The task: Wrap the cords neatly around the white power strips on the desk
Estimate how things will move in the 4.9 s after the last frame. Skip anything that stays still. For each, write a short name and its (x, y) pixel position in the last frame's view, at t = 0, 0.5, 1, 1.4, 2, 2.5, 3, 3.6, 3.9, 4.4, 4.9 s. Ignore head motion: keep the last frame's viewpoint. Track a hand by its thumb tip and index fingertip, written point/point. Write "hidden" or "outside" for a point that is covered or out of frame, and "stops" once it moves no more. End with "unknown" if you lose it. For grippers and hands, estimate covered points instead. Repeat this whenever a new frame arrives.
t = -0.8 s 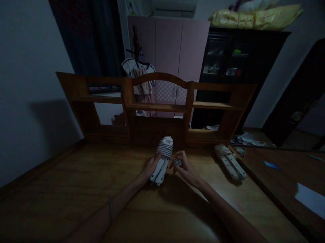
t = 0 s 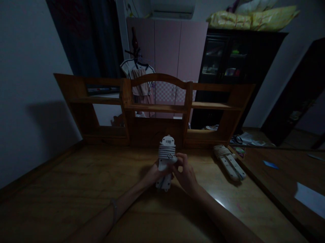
white power strip with grey cord: (166, 162) (166, 160) (166, 156) (169, 156) (171, 158) (171, 158) (171, 158) (172, 158) (173, 160) (173, 165) (172, 166)
left hand: (173, 168)/(171, 162) (174, 173)/(171, 160) (176, 180)/(175, 166) (176, 179)/(172, 159) (177, 180)/(172, 159) (177, 182)/(172, 157) (178, 181)/(172, 158) (179, 182)/(174, 159) (169, 168)/(172, 159) (165, 159)/(169, 159) (166, 160)/(169, 157)
right hand: (173, 165)/(176, 157) (175, 164)/(172, 153) (166, 168)/(173, 151) (169, 165)/(177, 151) (172, 164)/(180, 149) (173, 163)/(179, 150) (172, 163)/(179, 150) (173, 164)/(180, 150) (174, 160)/(181, 151) (173, 162)/(177, 156) (172, 165)/(176, 156)

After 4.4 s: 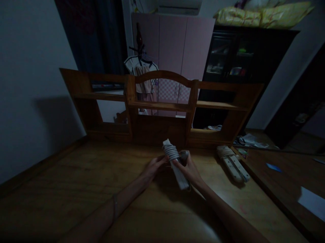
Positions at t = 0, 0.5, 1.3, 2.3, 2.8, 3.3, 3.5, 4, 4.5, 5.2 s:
left hand: (169, 157)/(172, 158) (169, 159)/(172, 155) (169, 159)/(171, 154) (172, 164)/(170, 153) (171, 165)/(170, 153) (173, 169)/(170, 152) (173, 169)/(170, 153) (173, 167)/(169, 152) (173, 167)/(169, 152) (170, 164)/(169, 153)

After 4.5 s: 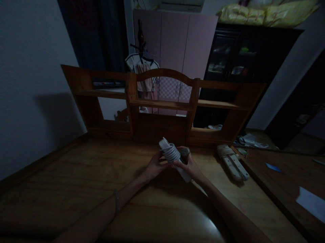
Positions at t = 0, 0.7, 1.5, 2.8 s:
white power strip with grey cord: (175, 160) (176, 159) hidden (204, 154)
left hand: (173, 165)/(170, 150) (171, 162)/(170, 151) (162, 152)/(158, 162) (164, 154)/(158, 166)

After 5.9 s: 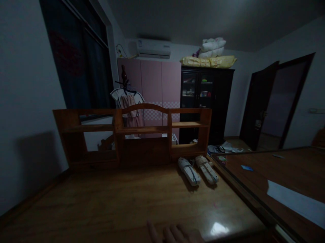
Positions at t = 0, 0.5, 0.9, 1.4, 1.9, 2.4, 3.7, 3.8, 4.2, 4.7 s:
white power strip with grey cord: (189, 171) (189, 171) (186, 171) (156, 176) (148, 180) (148, 178) (146, 178) stops

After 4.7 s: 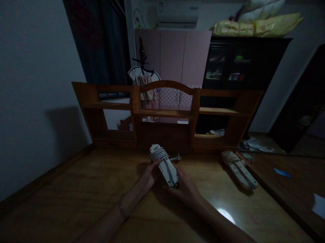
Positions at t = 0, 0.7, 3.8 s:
white power strip with grey cord: (165, 165) (163, 167) (166, 174)
left hand: (159, 160)/(161, 158) (160, 161)/(161, 160) (167, 169)/(168, 164)
right hand: (167, 188)/(172, 164) (167, 193)/(170, 165) (178, 173)/(174, 168)

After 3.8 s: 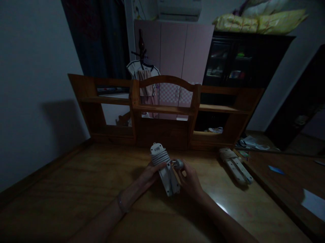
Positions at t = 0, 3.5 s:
white power strip with grey cord: (165, 169) (44, 192)
off-white power strip with beige cord: (236, 167) (103, 159)
left hand: (166, 164)/(167, 160) (77, 212)/(65, 236)
right hand: (177, 169)/(173, 164) (115, 160)/(119, 155)

